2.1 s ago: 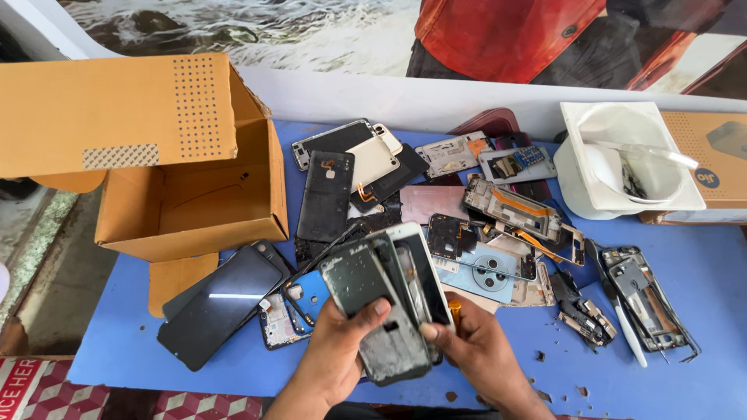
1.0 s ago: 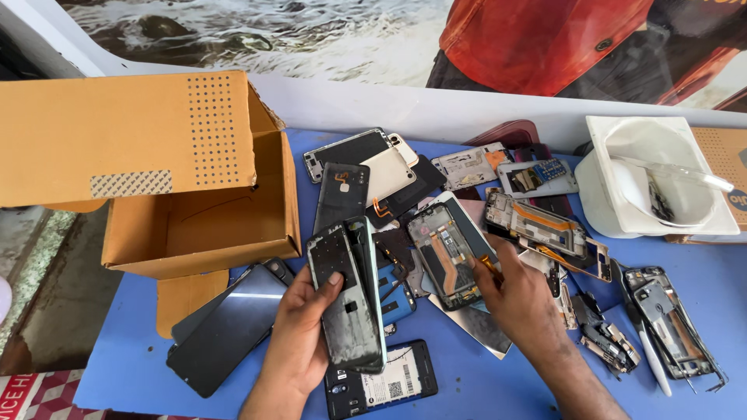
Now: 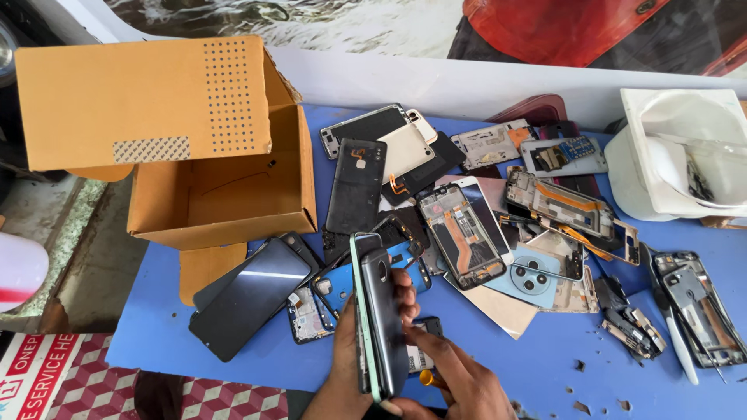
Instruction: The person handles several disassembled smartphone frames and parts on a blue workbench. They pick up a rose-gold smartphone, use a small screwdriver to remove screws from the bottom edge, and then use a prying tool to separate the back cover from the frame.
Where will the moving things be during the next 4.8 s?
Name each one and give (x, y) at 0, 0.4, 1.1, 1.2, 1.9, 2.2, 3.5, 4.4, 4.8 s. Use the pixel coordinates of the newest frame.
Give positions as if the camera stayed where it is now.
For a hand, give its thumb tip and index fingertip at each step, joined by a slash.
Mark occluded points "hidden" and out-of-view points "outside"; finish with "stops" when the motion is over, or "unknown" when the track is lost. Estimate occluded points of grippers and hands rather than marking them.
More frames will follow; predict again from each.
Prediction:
small orange screwdriver: (428, 377) (459, 390) (547, 335) (552, 330) (547, 314) (519, 300) (513, 324) (532, 323) (539, 321)
grey phone back cover: (384, 317) (402, 305) (459, 270) (464, 266) (479, 248) (455, 245) (434, 224) stops
dark grey phone inner frame: hidden (397, 307) (453, 279) (457, 276) (472, 259) (455, 253) hidden hidden hidden
black and silver phone midframe: (362, 317) (376, 314) (349, 287) (353, 283) (360, 282) (379, 279) (326, 317) (335, 300) (351, 256)
dark back cover with two camera rings: (369, 315) (386, 303) (363, 273) (363, 270) (380, 273) (404, 264) (435, 291) (458, 283) (469, 282)
left hand: (356, 285)/(398, 275) (349, 284)/(371, 275) (315, 280)/(322, 258) (319, 276)/(322, 254) (327, 269)/(334, 258) (350, 267)/(355, 257) (317, 280)/(341, 283) (327, 253)/(345, 250) (340, 233)/(323, 208)
right hand: (385, 406)/(411, 326) (442, 382)/(435, 350) (513, 323)/(500, 311) (517, 317)/(504, 308) (510, 299)/(509, 297) (489, 303)/(517, 277) (476, 319)/(469, 318) (494, 314)/(491, 309) (501, 316)/(495, 310)

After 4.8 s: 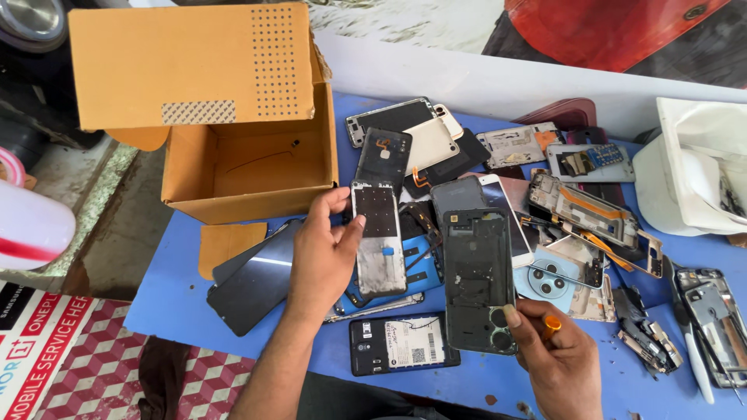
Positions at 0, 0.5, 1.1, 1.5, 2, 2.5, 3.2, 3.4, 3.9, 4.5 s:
small orange screwdriver: (551, 324) (514, 332) (514, 285) (577, 284) (532, 317) (519, 351) (474, 361) (524, 289) (553, 282) (583, 299)
phone frame with orange flex cable: (460, 232) (460, 232) (460, 232) (460, 232) (460, 232) (460, 232) (460, 232) (460, 232) (472, 238) (476, 250)
grey phone back cover: (463, 204) (463, 204) (469, 230) (502, 221) (425, 258) (411, 284) (398, 290) (376, 273) (409, 269) (408, 268)
dark grey phone inner frame: hidden hidden (467, 249) (502, 250) (410, 302) (390, 309) (346, 298) (329, 283) (367, 272) (365, 272)
black and silver phone midframe: (378, 238) (387, 204) stops
dark back cover with two camera rings: (480, 281) (441, 289) (376, 280) (382, 263) (382, 230) stops
left hand: (360, 219)/(345, 193) (390, 281)/(369, 255) (363, 271)/(345, 242) (376, 273)/(352, 246) (400, 310)/(378, 263) (372, 307)/(367, 279) (355, 306)/(345, 280) (337, 280)/(317, 253) (362, 270)/(330, 225) (374, 271)/(339, 226)
right hand: (513, 316)/(506, 310) (477, 335)/(471, 324) (483, 286)/(512, 275) (535, 274)/(532, 271) (502, 303)/(495, 302) (482, 333)/(479, 338) (439, 361)/(449, 353) (489, 292)/(508, 283) (509, 277)/(513, 264) (531, 283)/(532, 276)

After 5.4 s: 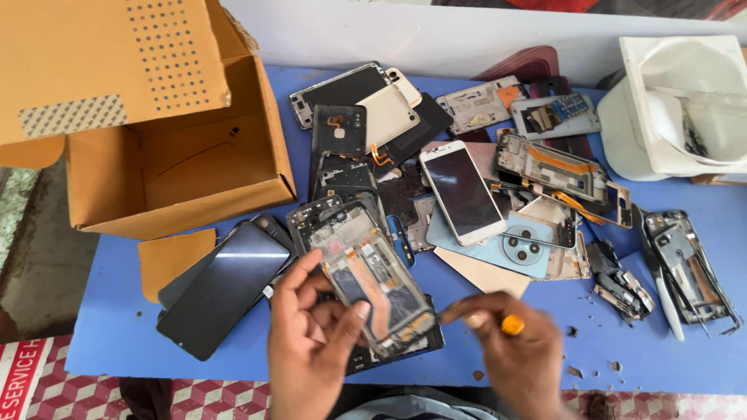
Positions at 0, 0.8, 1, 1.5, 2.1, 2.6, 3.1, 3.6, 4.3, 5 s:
rose-gold smartphone with white front: (462, 192) (488, 179) (513, 205) (515, 313) (508, 321) (508, 317) (495, 311) stops
small orange screwdriver: (512, 325) (558, 217) (630, 232) (636, 338) (616, 338) (595, 317) (585, 309) stops
phone frame with orange flex cable: (371, 278) (352, 246) (355, 241) (349, 239) (344, 207) stops
grey phone back cover: (364, 233) (370, 227) (374, 224) (373, 236) (357, 255) stops
dark grey phone inner frame: (321, 239) (322, 237) (318, 236) (316, 252) (320, 261) stops
black phone with white battery label: (388, 338) (388, 338) (388, 338) (388, 338) (383, 339) (400, 380) (435, 239) (429, 228) stops
left hand: (360, 307)/(319, 253) (371, 320)/(320, 229) (377, 322)/(334, 241) (369, 305)/(338, 267) (387, 406)/(359, 366) outside/(365, 399) (448, 279)/(445, 260) (464, 292)/(458, 268) outside outside
right hand: (471, 303)/(469, 301) (546, 198)/(542, 181) (588, 207)/(582, 202) (592, 311)/(576, 306) (577, 319)/(566, 312) (561, 315)/(558, 298) (554, 310)/(549, 293) stops

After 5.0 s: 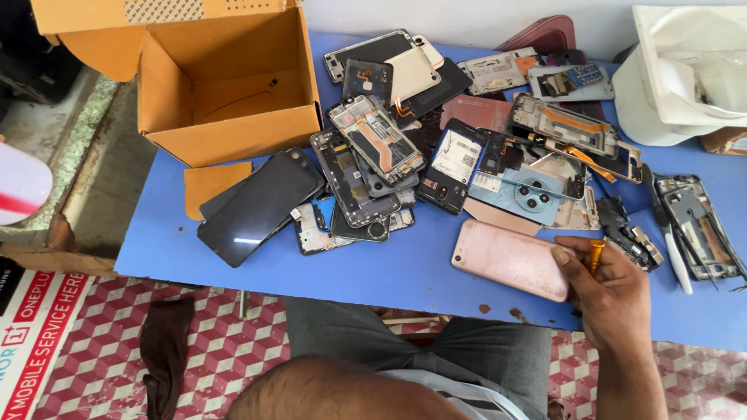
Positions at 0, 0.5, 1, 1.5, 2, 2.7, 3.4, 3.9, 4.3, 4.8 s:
rose-gold smartphone with white front: (512, 260) (511, 263) (511, 264) (487, 286) (450, 304) (420, 297) (414, 295) (417, 299) stops
small orange screwdriver: (595, 255) (594, 258) (595, 260) (583, 278) (527, 279) (568, 321) (485, 340) (454, 344) (458, 352) (458, 352)
right hand: (562, 253)/(560, 242) (560, 257)/(559, 245) (559, 259)/(561, 247) (541, 279)/(539, 269) (500, 282)/(487, 280) (634, 335)/(565, 307) (501, 364)/(485, 344) (468, 353)/(461, 346) (475, 353)/(469, 351) (477, 356)/(471, 348)

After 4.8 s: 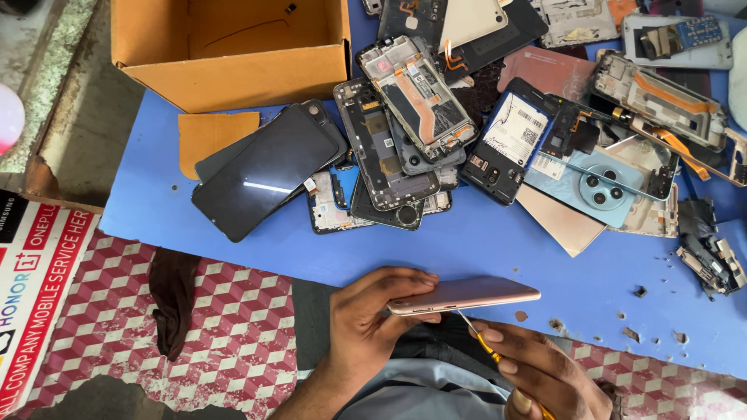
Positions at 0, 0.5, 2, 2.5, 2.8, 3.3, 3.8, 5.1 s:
rose-gold smartphone with white front: (463, 295) (466, 297) (380, 315) (394, 301) (391, 307) (394, 304) (387, 302) (415, 319)
small orange screwdriver: (505, 367) (497, 370) (489, 248) (516, 237) stops
left hand: (432, 309)/(429, 282) (431, 307)/(429, 287) (310, 282)/(342, 276) (325, 273)/(357, 278) (325, 276)/(355, 282) (327, 281)/(356, 282) (322, 286)/(351, 278) (414, 391)/(368, 290)
right hand: (519, 362)/(515, 357) (510, 376)/(503, 351) (504, 273)/(505, 249) (471, 361)/(473, 272) (470, 358)/(461, 275) (483, 363)/(466, 269) (484, 356)/(464, 259) (499, 328)/(466, 253)

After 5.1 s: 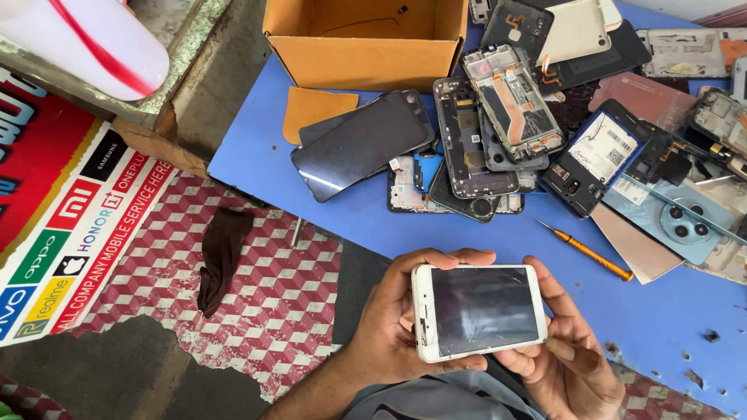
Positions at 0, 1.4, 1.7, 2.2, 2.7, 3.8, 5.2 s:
rose-gold smartphone with white front: (479, 310) (466, 303) (463, 305) (470, 302) (475, 307) (472, 299) (468, 307)
left hand: (478, 369)/(450, 266) (460, 347)/(437, 251) (461, 348)/(437, 253) (433, 304)/(437, 249) (431, 283)/(438, 245) (432, 282)/(431, 239) (429, 284)/(431, 242)
right hand: (560, 339)/(530, 265) (602, 357)/(534, 277) (565, 344)/(532, 278) (555, 399)/(568, 309) (550, 392)/(560, 312) (547, 387)/(560, 310) (544, 379)/(546, 323)

